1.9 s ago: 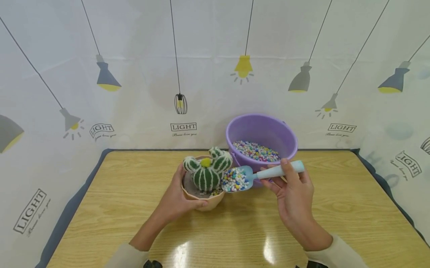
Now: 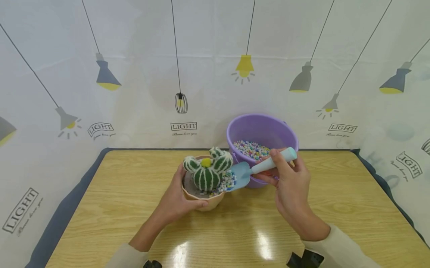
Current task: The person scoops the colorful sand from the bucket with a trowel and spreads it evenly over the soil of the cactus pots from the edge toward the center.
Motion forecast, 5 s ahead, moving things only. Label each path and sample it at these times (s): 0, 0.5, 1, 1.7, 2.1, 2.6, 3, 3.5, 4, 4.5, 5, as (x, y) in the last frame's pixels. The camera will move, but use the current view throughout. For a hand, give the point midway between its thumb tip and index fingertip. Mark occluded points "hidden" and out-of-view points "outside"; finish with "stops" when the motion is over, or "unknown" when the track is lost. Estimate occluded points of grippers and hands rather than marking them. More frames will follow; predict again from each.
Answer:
light blue plastic trowel: (255, 169) (255, 171) (253, 171) (248, 176) (249, 174) (252, 171) (256, 166) (251, 167) (251, 166) (258, 153) (272, 129)
right hand: (271, 150) (270, 149) (267, 147) (263, 149) (265, 149) (269, 147) (270, 144) (261, 146) (262, 146) (273, 130) (292, 107)

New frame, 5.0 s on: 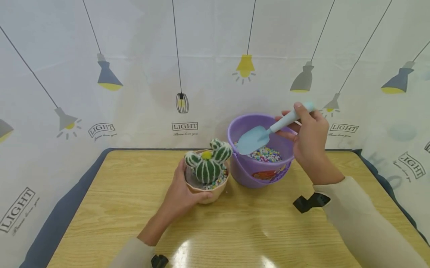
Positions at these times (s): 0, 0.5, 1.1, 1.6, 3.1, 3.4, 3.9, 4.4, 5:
light blue plastic trowel: (273, 129) (278, 125) (266, 129) (261, 133) (264, 139) (265, 137) (268, 131) (271, 130) (277, 132)
right hand: (293, 106) (292, 103) (273, 112) (268, 117) (274, 121) (278, 119) (285, 115) (291, 114) (298, 115)

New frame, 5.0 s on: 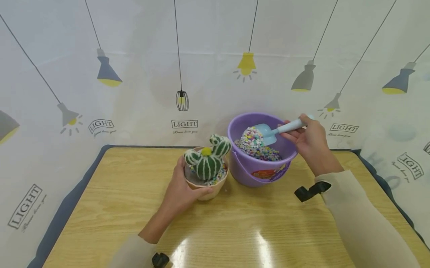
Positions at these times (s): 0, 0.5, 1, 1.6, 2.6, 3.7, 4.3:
light blue plastic trowel: (277, 131) (279, 136) (278, 145) (275, 155) (267, 166) (254, 170) (247, 169)
right hand: (298, 114) (301, 121) (300, 129) (298, 138) (291, 151) (277, 157) (268, 154)

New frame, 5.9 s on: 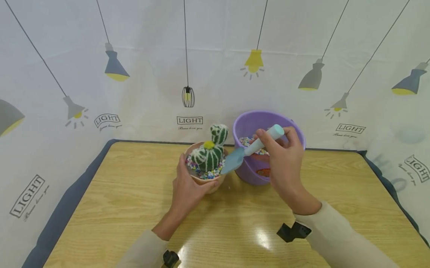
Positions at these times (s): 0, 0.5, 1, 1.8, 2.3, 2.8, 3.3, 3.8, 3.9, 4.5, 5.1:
light blue plastic trowel: (249, 151) (250, 144) (278, 118) (288, 118) (288, 126) (283, 128) (282, 128) (278, 134) (278, 134) (274, 137) (273, 137)
right hand: (263, 134) (260, 126) (297, 95) (291, 98) (287, 107) (285, 110) (283, 112) (280, 115) (279, 115) stops

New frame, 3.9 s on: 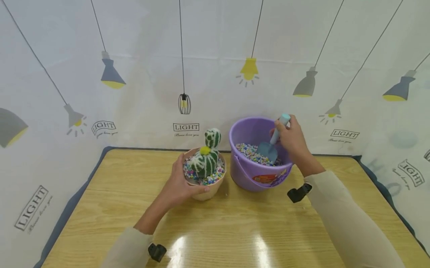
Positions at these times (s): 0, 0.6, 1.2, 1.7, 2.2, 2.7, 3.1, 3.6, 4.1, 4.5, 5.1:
right hand: (274, 121) (268, 122) (271, 121) (274, 121) (278, 121) (284, 119) (287, 118) (289, 116) (290, 114) stops

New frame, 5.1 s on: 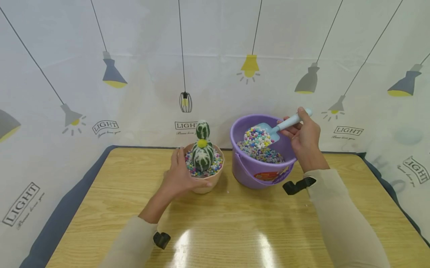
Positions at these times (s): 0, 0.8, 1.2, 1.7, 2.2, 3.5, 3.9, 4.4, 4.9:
light blue plastic trowel: (277, 129) (279, 128) (279, 127) (280, 127) (283, 127) (263, 155) (255, 159) (242, 163) (239, 163)
right hand: (295, 111) (297, 110) (298, 111) (299, 110) (305, 112) (287, 140) (278, 145) (264, 148) (258, 148)

